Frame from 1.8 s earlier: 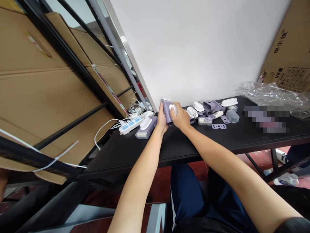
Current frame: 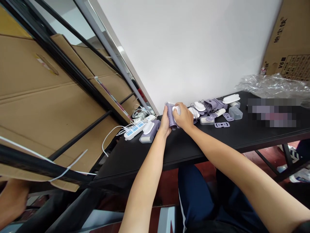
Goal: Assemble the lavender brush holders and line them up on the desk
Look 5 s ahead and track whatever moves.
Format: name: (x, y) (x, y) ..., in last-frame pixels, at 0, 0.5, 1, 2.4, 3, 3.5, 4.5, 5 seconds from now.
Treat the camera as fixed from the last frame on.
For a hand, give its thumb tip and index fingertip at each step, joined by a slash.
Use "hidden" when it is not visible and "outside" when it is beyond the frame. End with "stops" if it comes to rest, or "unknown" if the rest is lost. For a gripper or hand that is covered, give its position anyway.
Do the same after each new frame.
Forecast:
lavender holder body with white mount: (172, 115) (156, 112) (147, 115) (176, 125) (178, 126) stops
left hand: (166, 105)/(174, 108) (145, 109)/(157, 105) (137, 116)/(147, 107) (169, 118)/(169, 117) (183, 117)/(183, 115) (185, 119)/(186, 112) (170, 103)/(174, 102) (173, 103)/(177, 102)
right hand: (176, 109)/(175, 105) (177, 106)/(175, 103) (164, 134)/(161, 129) (189, 111)/(194, 109) (191, 102)/(189, 102) (193, 98)/(193, 94) (175, 112)/(176, 107) (176, 109)/(177, 106)

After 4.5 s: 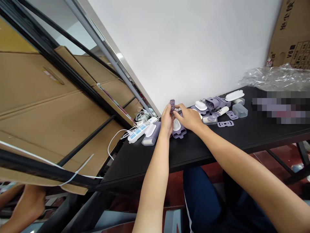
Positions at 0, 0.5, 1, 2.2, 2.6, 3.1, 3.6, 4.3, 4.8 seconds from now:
small lavender slotted plate: (172, 106) (174, 105) (176, 105) (176, 106) (177, 105) (179, 104) stops
left hand: (170, 104)/(174, 103) (172, 104)/(176, 103) (173, 104)/(177, 102) (175, 105)/(178, 105) (175, 105)/(178, 105) (180, 108)/(180, 103) stops
right hand: (175, 112)/(177, 108) (176, 109)/(177, 107) (177, 109)/(178, 107) (177, 109)/(179, 108) (178, 107)/(180, 107) (180, 105)/(181, 108) stops

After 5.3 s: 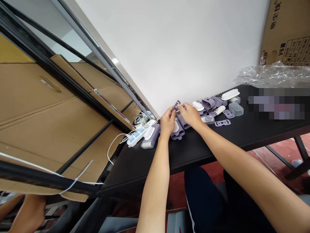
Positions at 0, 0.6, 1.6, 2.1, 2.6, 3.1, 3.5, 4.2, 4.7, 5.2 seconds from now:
small lavender slotted plate: (176, 106) (174, 107) (175, 109) (173, 107) (173, 108) (174, 107) (175, 110) (168, 109) (169, 110) (172, 111)
metal coil spring: hidden hidden (181, 116) (178, 114) (176, 114) (174, 110) (173, 99) (180, 99) (181, 107) (184, 109)
lavender inner sleeve with hole: (208, 103) (208, 103) (208, 103) (208, 103) (208, 103) (208, 103) (208, 103) (208, 103) (208, 103) (209, 93)
left hand: (176, 110)/(176, 106) (174, 111)/(174, 107) (174, 110)/(174, 107) (171, 107)/(168, 105) (171, 108)/(168, 105) (169, 107)/(169, 103) (176, 108)/(173, 103) (172, 107)/(167, 102) (174, 107)/(170, 103) (177, 109)/(173, 104)
right hand: (178, 105)/(179, 110) (177, 106)/(178, 112) (179, 108)/(177, 107) (178, 109)/(178, 108) (177, 111)/(178, 109) (179, 108)/(179, 107) (177, 109)/(178, 108) (217, 96)/(214, 96) (208, 102)/(212, 101) (210, 94)/(216, 95)

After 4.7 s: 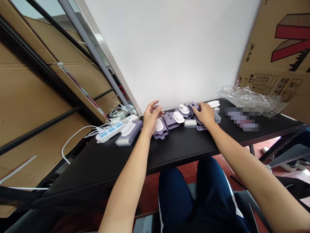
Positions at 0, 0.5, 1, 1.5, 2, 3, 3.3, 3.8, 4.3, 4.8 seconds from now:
small lavender slotted plate: (155, 108) (159, 109) (160, 108) (160, 107) (161, 108) (162, 109) (163, 110) (162, 110) (177, 109) (177, 109)
metal coil spring: (169, 108) (171, 110) (173, 106) (173, 106) (173, 106) (172, 110) (173, 110) (173, 110) (183, 108) (183, 108)
lavender inner sleeve with hole: (194, 108) (197, 99) (190, 101) (190, 101) (191, 101) (188, 105) (186, 107) (185, 107) (189, 106) (195, 103)
left hand: (162, 107)/(158, 101) (165, 108)/(161, 103) (164, 107)/(158, 104) (165, 107)/(159, 104) (166, 108)/(160, 104) (170, 111)/(165, 105) (170, 111)/(166, 106) (169, 110)/(165, 106) (156, 105)/(157, 105) (157, 111)/(159, 118)
right hand: (194, 108)/(197, 107) (197, 101)/(202, 102) (194, 101)/(195, 104) (193, 103)/(196, 104) (191, 104)/(195, 105) (184, 113)/(184, 101) (183, 115)/(183, 101) (183, 114)/(184, 101) (187, 107)/(187, 104) (193, 103)/(194, 103)

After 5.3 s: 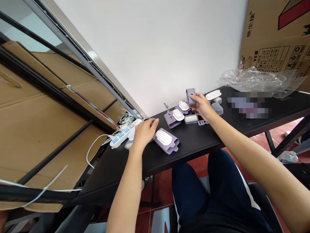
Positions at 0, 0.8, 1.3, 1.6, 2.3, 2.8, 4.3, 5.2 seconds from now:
lavender holder body with white mount: (166, 140) (169, 141) (168, 122) (165, 122) (166, 122) (167, 123) (166, 124) (139, 123)
lavender inner sleeve with hole: (191, 97) (194, 96) (194, 96) (192, 96) (187, 95) (179, 112) (175, 116) hidden
left hand: (158, 120)/(159, 123) (167, 132)/(169, 126) (172, 127)/(163, 111) (170, 126)/(161, 112) (171, 127)/(161, 113) (172, 127)/(163, 113) (173, 127)/(166, 115) (139, 119)/(126, 115)
right hand: (190, 95)/(192, 96) (194, 93)/(195, 94) (196, 92)/(195, 94) (191, 93)/(192, 94) (187, 96)/(189, 92) (177, 115)/(176, 105) (174, 124)/(174, 108) (178, 112)/(175, 109)

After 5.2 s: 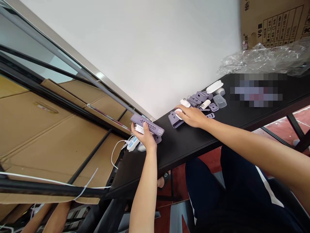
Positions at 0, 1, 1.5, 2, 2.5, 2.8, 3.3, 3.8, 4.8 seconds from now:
lavender holder body with white mount: (147, 127) (162, 127) stops
second lavender holder body with white mount: (176, 118) (176, 118) (176, 118) (176, 118) (176, 118) (176, 118) (176, 118) (174, 118) (162, 107)
translucent end cap: (193, 116) (193, 116) (193, 116) (193, 116) (193, 116) (193, 116) hidden hidden (179, 122)
left hand: (143, 124)/(133, 122) (163, 124)/(155, 118) (155, 126)/(156, 127) (159, 142)/(156, 136) (160, 125)/(153, 117) (160, 120)/(154, 114) (165, 123)/(167, 114) (177, 118)/(177, 112) (159, 115)/(159, 110)
right hand: (177, 112)/(175, 109) (181, 116)/(179, 115) (181, 115)/(179, 114) (181, 114)/(179, 114) (183, 110)/(180, 110) (188, 105)/(185, 100) (185, 111)/(183, 108) (185, 114)/(179, 112) (178, 130)/(176, 126)

